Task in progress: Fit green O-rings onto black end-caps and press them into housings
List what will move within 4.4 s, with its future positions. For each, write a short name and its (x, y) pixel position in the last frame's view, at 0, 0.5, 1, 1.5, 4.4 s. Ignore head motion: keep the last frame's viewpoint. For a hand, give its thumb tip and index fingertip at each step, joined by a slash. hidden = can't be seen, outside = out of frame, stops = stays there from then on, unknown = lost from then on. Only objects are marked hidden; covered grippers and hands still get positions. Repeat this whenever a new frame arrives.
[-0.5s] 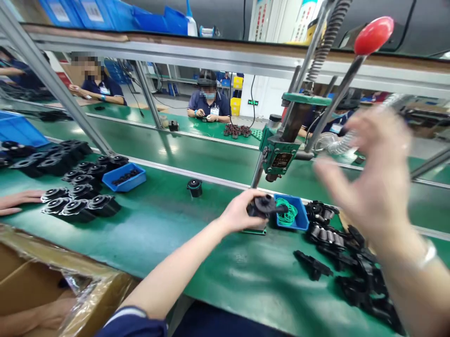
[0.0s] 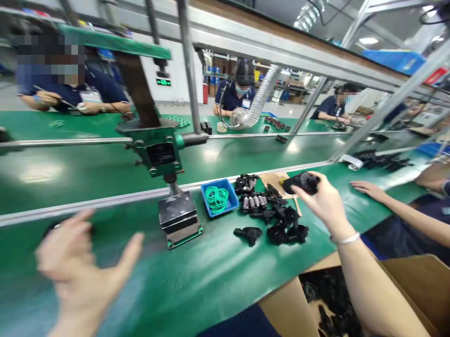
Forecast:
black cylindrical housing: (294, 185) (330, 198) hidden hidden hidden
black end-cap with spout: (309, 183) (341, 195) hidden hidden hidden
black cylindrical housing: (60, 227) (84, 231) (162, 269) (186, 261) (171, 206)
black end-cap with spout: (249, 235) (249, 235) (234, 247) (228, 248) (184, 193)
right hand: (292, 189)/(306, 176) (287, 207)/(283, 200) (229, 247)/(232, 244) (224, 250)/(224, 246) (266, 60)/(211, 75)

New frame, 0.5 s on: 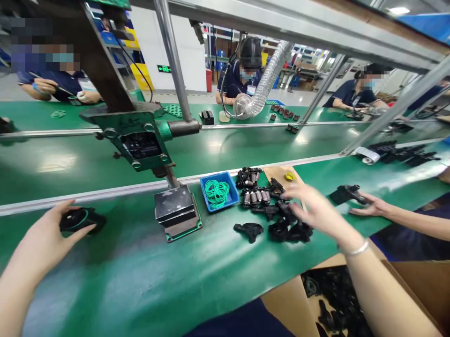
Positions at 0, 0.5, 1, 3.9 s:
black cylindrical housing: (79, 222) (157, 263) (182, 256) (164, 200)
black end-cap with spout: (250, 230) (233, 242) (226, 243) (179, 186)
left hand: (94, 218)/(88, 201) (164, 273)/(161, 244) (187, 272)/(174, 238) (180, 203)/(168, 181)
right hand: (291, 204)/(287, 196) (227, 243)/(230, 239) (221, 246)/(222, 241) outside/(191, 31)

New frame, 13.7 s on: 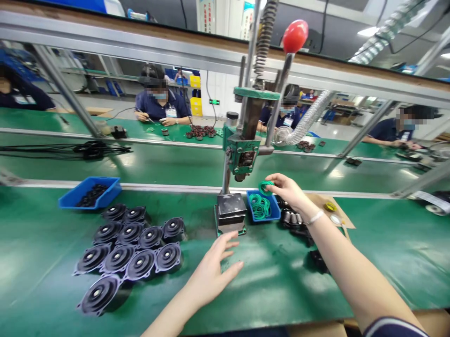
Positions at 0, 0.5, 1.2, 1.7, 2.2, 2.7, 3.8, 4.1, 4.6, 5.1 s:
bunch of green O-rings: (266, 187) (184, 287) (146, 313) (173, 286) (206, 311) (204, 273) (182, 247) (199, 276) (198, 312) (203, 279)
black cylindrical housing: (169, 256) (169, 256) (169, 256) (183, 256) (227, 258) (227, 257) (249, 241) (262, 235) stops
black cylindrical housing: (174, 228) (174, 228) (174, 228) (174, 228) (174, 228) (174, 228) (179, 225) (211, 247) (222, 252) (219, 252)
green O-ring: hidden hidden (182, 271) (224, 246) (234, 248) (228, 261) hidden hidden (266, 235) (266, 235)
left hand: (241, 260)/(241, 233) (193, 280)/(193, 263) (153, 290)/(160, 276) (178, 266)/(181, 242) (224, 288)/(216, 258) (217, 259)/(223, 258) (174, 236)/(174, 219) (207, 259)/(208, 240) (211, 284)/(208, 277) (209, 266)/(211, 259)
right hand: (265, 186)/(265, 183) (195, 281)/(192, 276) (188, 260)/(189, 275) (227, 245)/(226, 253) (242, 251)/(237, 250) (238, 261)/(236, 257) (245, 250)/(244, 236) (250, 252)/(249, 238) (230, 261)/(217, 239) (215, 267)/(215, 265)

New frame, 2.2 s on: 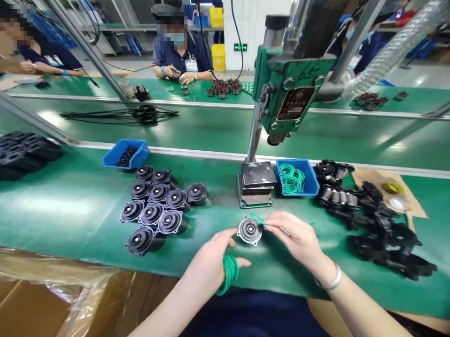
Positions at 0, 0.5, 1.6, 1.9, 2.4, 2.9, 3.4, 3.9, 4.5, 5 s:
bunch of green O-rings: (228, 273) (225, 240) (203, 212) (221, 241) (219, 272) (224, 247) (216, 237) (229, 249) (224, 239) (223, 243)
black cylindrical housing: (250, 230) (250, 229) (275, 217) (293, 212) stops
black cylindrical housing: (197, 194) (197, 194) (200, 192) (233, 217) (245, 225) (241, 225) (241, 225) (245, 226) stops
green O-ring: (257, 220) (250, 232) hidden hidden (297, 212) stops
green O-ring: hidden hidden hidden hidden hidden hidden (250, 215) (245, 224) (246, 222) (246, 228)
left hand: (246, 258)/(238, 229) (239, 231)/(245, 231) (196, 202)/(195, 185) (229, 227)/(229, 209) (233, 252)/(229, 245) (231, 236)/(233, 231) (227, 229)/(239, 212) (243, 242)/(240, 219) (226, 228)/(240, 221) (228, 230)/(239, 228)
right hand: (268, 228)/(262, 226) (262, 236)/(261, 232) (271, 225)/(271, 211) (277, 229)/(278, 215) (253, 234)/(240, 211) (238, 241)/(238, 239) (261, 222)/(259, 223) (256, 231)/(254, 231) (256, 229)/(253, 228) (254, 238)/(253, 227)

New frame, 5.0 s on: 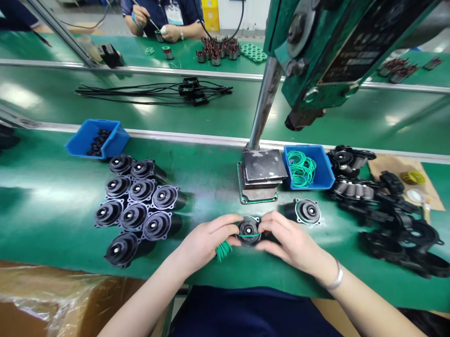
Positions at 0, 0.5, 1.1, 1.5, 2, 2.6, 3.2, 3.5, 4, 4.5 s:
bunch of green O-rings: (223, 251) (229, 265) (275, 245) (167, 270) (212, 269) (194, 248) (217, 279) (209, 312) (199, 265) (213, 254)
black cylindrical housing: (307, 212) (307, 212) (291, 216) (287, 213) stops
black cylindrical housing: (249, 230) (249, 232) (318, 217) (314, 215) stops
black cylindrical housing: (157, 226) (157, 226) (157, 226) (166, 227) (215, 233) (218, 220) (234, 234) (234, 234) (234, 234) (238, 231)
green O-ring: (308, 211) (308, 211) (290, 214) stops
green O-ring: (249, 233) (249, 231) (318, 215) (315, 214) stops
green O-ring: hidden hidden hidden hidden hidden hidden hidden (231, 291) (233, 231) (239, 234)
left hand: (228, 235)/(241, 232) (237, 247)/(246, 238) (282, 233)/(289, 206) (171, 243)/(154, 222) (219, 250)/(210, 225) (202, 231)/(207, 212) (226, 250)/(235, 232) (219, 287)/(241, 275) (211, 244)/(221, 235) (224, 240)/(234, 232)
right hand: (260, 246)/(258, 232) (263, 251)/(255, 248) (310, 226)/(319, 204) (262, 241)/(255, 232) (228, 251)/(216, 230) (238, 242)/(230, 220) (235, 279)/(235, 270) (235, 309)/(251, 294) (243, 239)/(244, 238) (245, 247)/(247, 237)

